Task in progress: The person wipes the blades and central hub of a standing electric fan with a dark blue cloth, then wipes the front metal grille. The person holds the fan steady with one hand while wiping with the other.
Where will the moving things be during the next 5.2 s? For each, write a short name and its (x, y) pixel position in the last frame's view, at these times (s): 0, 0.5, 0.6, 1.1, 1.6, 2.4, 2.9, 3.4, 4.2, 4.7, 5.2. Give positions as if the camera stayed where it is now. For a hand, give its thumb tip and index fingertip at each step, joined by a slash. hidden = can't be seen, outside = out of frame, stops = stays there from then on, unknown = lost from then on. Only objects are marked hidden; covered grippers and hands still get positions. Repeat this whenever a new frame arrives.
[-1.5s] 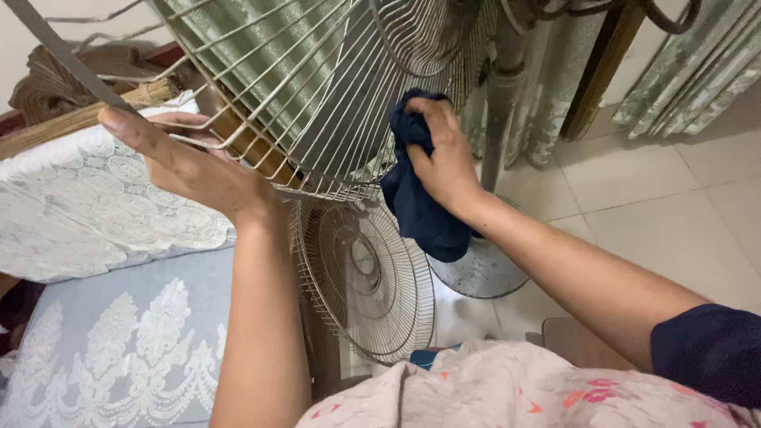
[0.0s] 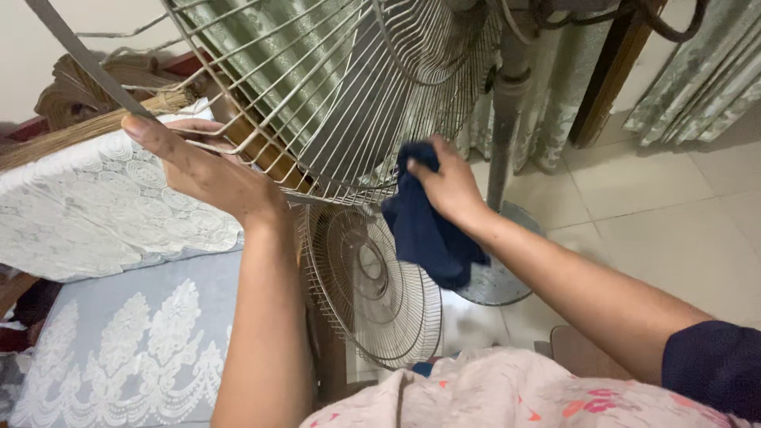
dark blue cloth: (426, 226) (410, 209) (404, 233) (429, 184) (428, 162) (433, 165) (435, 254) (440, 197) (442, 187) (440, 204) (449, 184)
left hand: (131, 139)/(203, 144) (137, 138)/(210, 139) (139, 139)/(213, 141) (130, 129)/(208, 139) (120, 130)/(203, 138) (122, 127)/(191, 150) (130, 142)/(205, 135) (129, 137)/(209, 137) (113, 132)/(202, 139) (117, 148)/(195, 141) (116, 141)/(193, 136)
right hand: (410, 162)/(423, 141) (400, 182)/(432, 138) (398, 206)/(426, 161) (441, 129)/(451, 102) (427, 142)/(443, 97) (441, 114)/(458, 91) (418, 208)/(432, 190) (450, 150)/(455, 143) (435, 119)/(442, 110) (430, 159)/(444, 138) (441, 123)/(449, 114)

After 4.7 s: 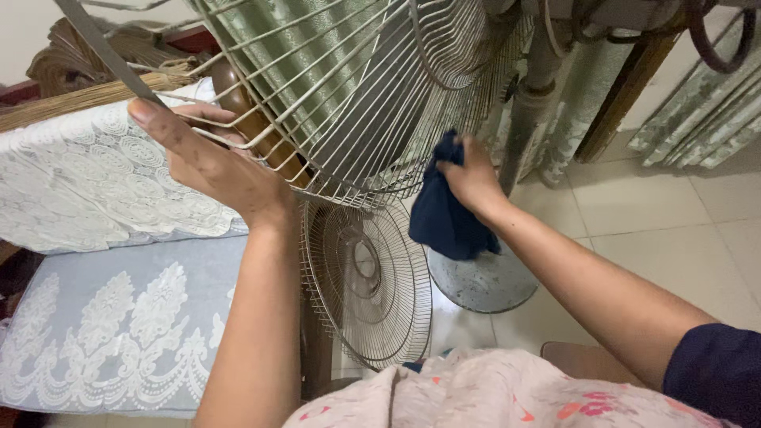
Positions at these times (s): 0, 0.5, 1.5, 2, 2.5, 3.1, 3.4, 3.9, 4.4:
dark blue cloth: (447, 207) (460, 188) (452, 173) (460, 179) (455, 183) (455, 184) (453, 182) (444, 189) (445, 194)
left hand: (137, 131)/(214, 128) (136, 123)/(213, 122) (146, 126)/(213, 119) (143, 125)/(215, 120) (141, 119)/(219, 128) (150, 120)/(225, 129) (145, 109)/(219, 132) (152, 112)/(212, 131) (147, 115)/(210, 130)
right hand: (440, 162)/(455, 141) (457, 127)/(465, 118) (451, 100)/(464, 81) (455, 118)/(469, 95) (453, 119)/(471, 92) (457, 125)/(473, 99) (451, 124)/(466, 97) (436, 138)/(450, 114) (439, 142)/(456, 117)

